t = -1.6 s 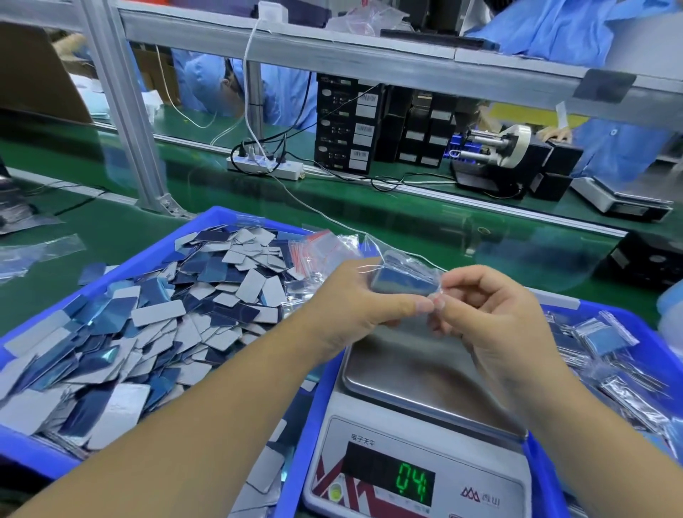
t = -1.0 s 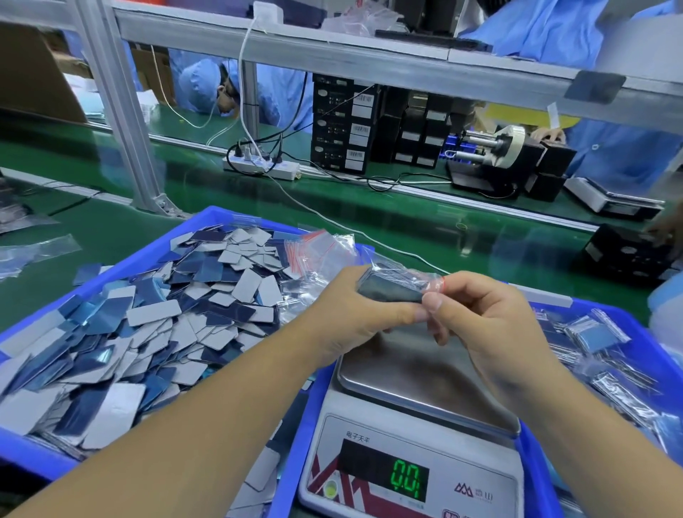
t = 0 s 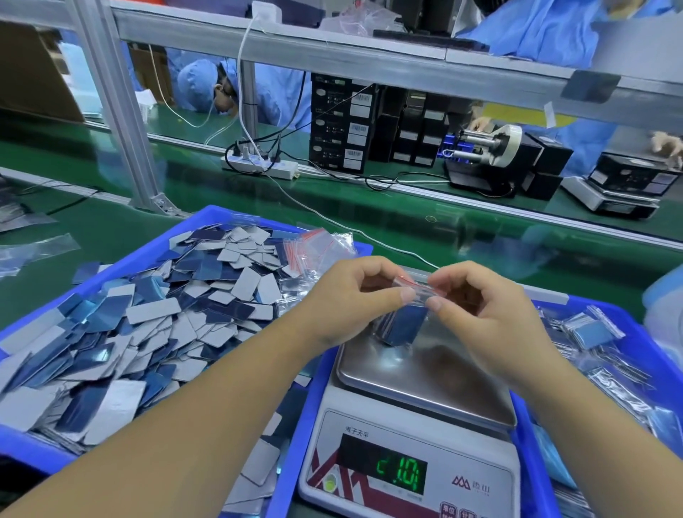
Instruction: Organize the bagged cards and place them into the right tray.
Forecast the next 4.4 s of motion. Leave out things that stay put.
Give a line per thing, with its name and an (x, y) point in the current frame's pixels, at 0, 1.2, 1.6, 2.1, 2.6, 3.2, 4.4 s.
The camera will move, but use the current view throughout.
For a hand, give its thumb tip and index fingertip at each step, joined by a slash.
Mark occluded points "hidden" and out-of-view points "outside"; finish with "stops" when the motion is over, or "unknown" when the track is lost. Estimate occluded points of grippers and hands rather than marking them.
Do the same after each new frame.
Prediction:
clear zip bag filled with cards: (403, 316) (418, 320) (419, 323) (417, 325) (416, 332) (415, 326) (416, 326)
left hand: (409, 297)/(411, 289) (405, 296)/(401, 299) (418, 303)/(416, 303) (414, 301)/(413, 300) (416, 304)/(412, 303) (386, 276)/(392, 292) (394, 268)/(406, 285)
right hand: (425, 300)/(425, 287) (430, 300)/(441, 285) (425, 303)/(432, 291) (428, 302)/(460, 284) (427, 301)/(454, 291) (434, 303)/(434, 303) (415, 345)/(404, 304)

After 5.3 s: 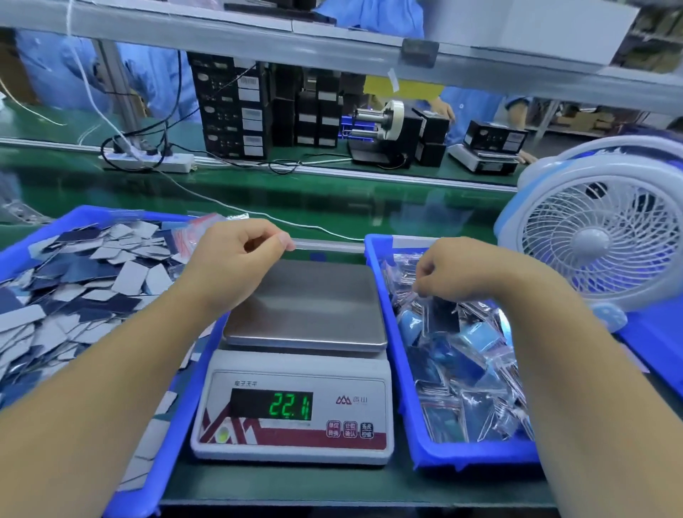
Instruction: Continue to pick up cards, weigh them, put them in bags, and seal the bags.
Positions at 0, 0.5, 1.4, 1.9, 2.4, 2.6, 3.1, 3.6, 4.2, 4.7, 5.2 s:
stack of blue and white cards: hidden hidden hidden hidden hidden hidden hidden (99, 287) (81, 238) (269, 291) (259, 312)
left hand: (283, 237)/(291, 253) (171, 273)/(176, 272) (125, 335)/(144, 284) (123, 308)/(138, 280) (142, 305)/(149, 274) (152, 314)/(167, 260) (157, 306)/(154, 270) (154, 303)/(143, 293) (135, 238)/(94, 260) (334, 294)/(299, 284) (308, 261)/(300, 271)
right hand: (418, 285)/(429, 297) (301, 287)/(310, 291) (255, 303)/(249, 307) (252, 304)/(246, 309) (255, 303)/(248, 309) (253, 306)/(247, 312) (254, 306)/(247, 312) (254, 306)/(248, 312) (264, 285)/(258, 294) (345, 223)/(337, 231) (332, 235)/(324, 246)

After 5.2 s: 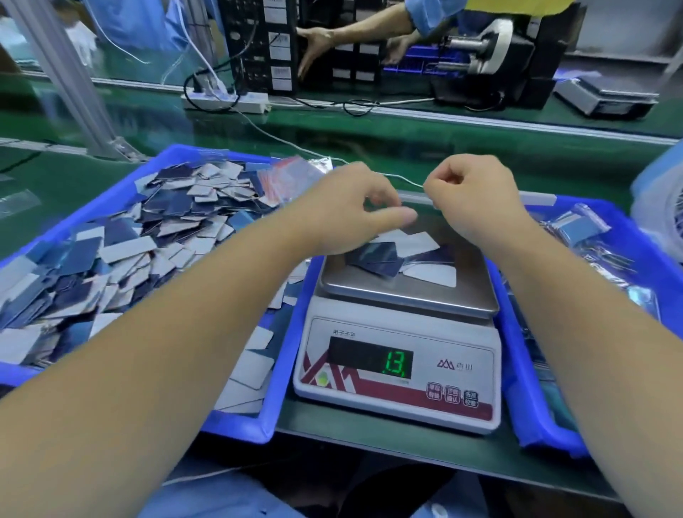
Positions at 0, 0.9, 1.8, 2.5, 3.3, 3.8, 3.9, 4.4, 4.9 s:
small handful of white cards: hidden hidden hidden hidden (241, 246) (403, 237) (409, 237) (397, 244) (397, 244)
left hand: (413, 211)/(400, 221) (230, 350)/(238, 292) (267, 304)/(265, 275) (244, 266)/(251, 258) (252, 254)/(224, 249) (423, 235)/(408, 214) (428, 236)/(413, 213) (350, 187)/(357, 200) (362, 198)/(366, 206)
right hand: (436, 182)/(425, 195) (396, 205)/(389, 217) (390, 211)/(387, 223) (392, 208)/(388, 220) (395, 206)/(390, 217) (450, 183)/(438, 195) (452, 184)/(441, 197) (423, 198)/(416, 210) (409, 194)/(406, 202)

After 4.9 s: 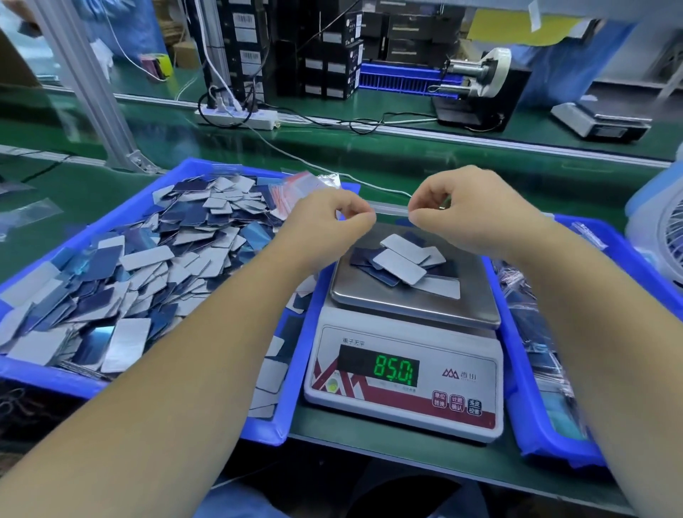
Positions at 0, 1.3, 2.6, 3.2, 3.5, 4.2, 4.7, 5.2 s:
stack of blue and white cards: (403, 268) (403, 268) (403, 268) (411, 263) (405, 269) (404, 270) (404, 268) (401, 254)
small handful of white cards: (402, 257) (403, 211) hidden hidden hidden hidden hidden hidden
left hand: (371, 214)/(375, 221) (377, 190)/(371, 186) (377, 223)/(395, 223) (393, 261)/(378, 262) (375, 259)/(392, 259) (395, 276)/(398, 234) (393, 275)/(377, 246) (393, 265)/(387, 239)
right hand: (415, 211)/(412, 218) (403, 237)/(404, 210) (426, 234)/(432, 235) (411, 262)/(427, 250) (407, 271)/(427, 253) (411, 275)/(436, 257) (408, 272)/(423, 249) (406, 262)/(420, 239)

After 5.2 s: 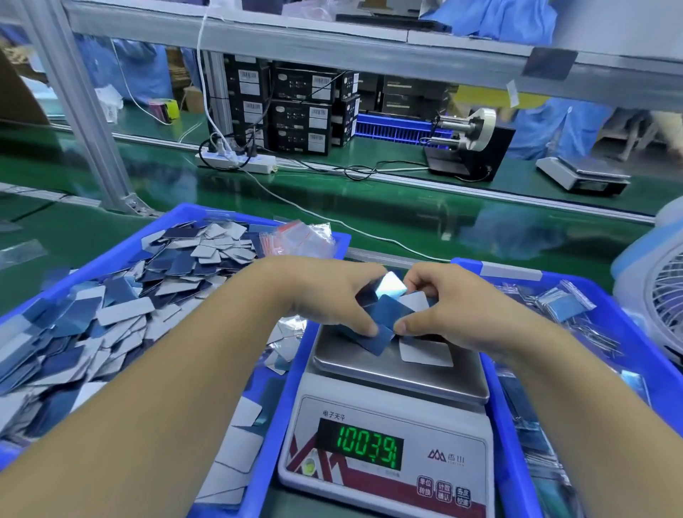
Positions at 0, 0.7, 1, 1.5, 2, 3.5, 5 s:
stack of blue and white cards: (388, 314) (402, 294) (400, 281) (396, 282) (389, 287) (396, 289) (387, 296)
left hand: (379, 328)/(373, 301) (419, 335)/(393, 294) (407, 306)/(382, 280) (416, 315)/(407, 244) (367, 281)/(398, 237) (390, 299)/(407, 271) (380, 303)/(392, 245)
right hand: (392, 326)/(407, 303) (387, 311)/(404, 291) (391, 296)/(397, 285) (387, 292)/(391, 285) (380, 300)/(388, 284) (413, 281)/(410, 277) (410, 295)/(375, 284)

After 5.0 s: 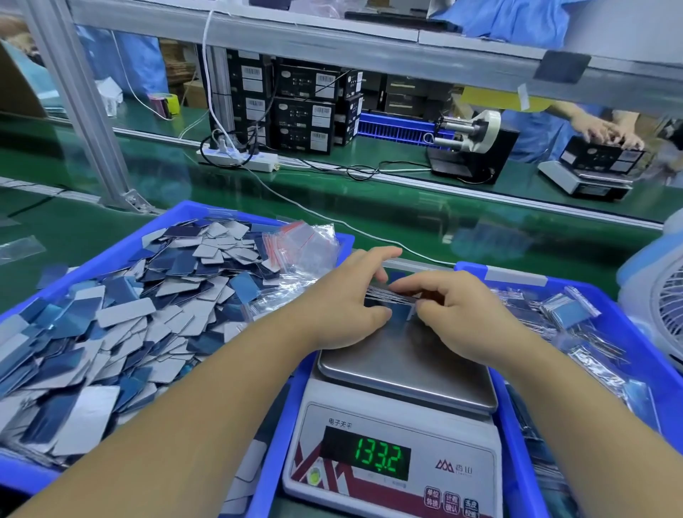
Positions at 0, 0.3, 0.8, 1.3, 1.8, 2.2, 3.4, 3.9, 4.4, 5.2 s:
stack of blue and white cards: (393, 300) (390, 299) (399, 299) (385, 304) (394, 305) (395, 304) (421, 252) (403, 267) (391, 314) (400, 281)
empty clear zip bag: hidden hidden hidden hidden hidden (303, 258) (374, 222) (349, 230) (340, 233) (339, 236)
left hand: (386, 308)/(399, 249) (385, 310)/(404, 253) (384, 304)/(418, 251) (367, 267)/(395, 232) (286, 308)/(280, 296) (287, 251)/(295, 265) (391, 265)/(390, 270) (370, 259)/(372, 269) (370, 241)/(354, 273) (369, 227)/(368, 258)
right hand: (417, 300)/(382, 289) (394, 312)/(367, 281) (395, 308)/(374, 290) (383, 310)/(370, 289) (392, 310)/(380, 292) (391, 308)/(384, 301) (414, 259)/(415, 241) (398, 278)/(400, 264) (386, 322)/(374, 308) (395, 284)/(391, 279)

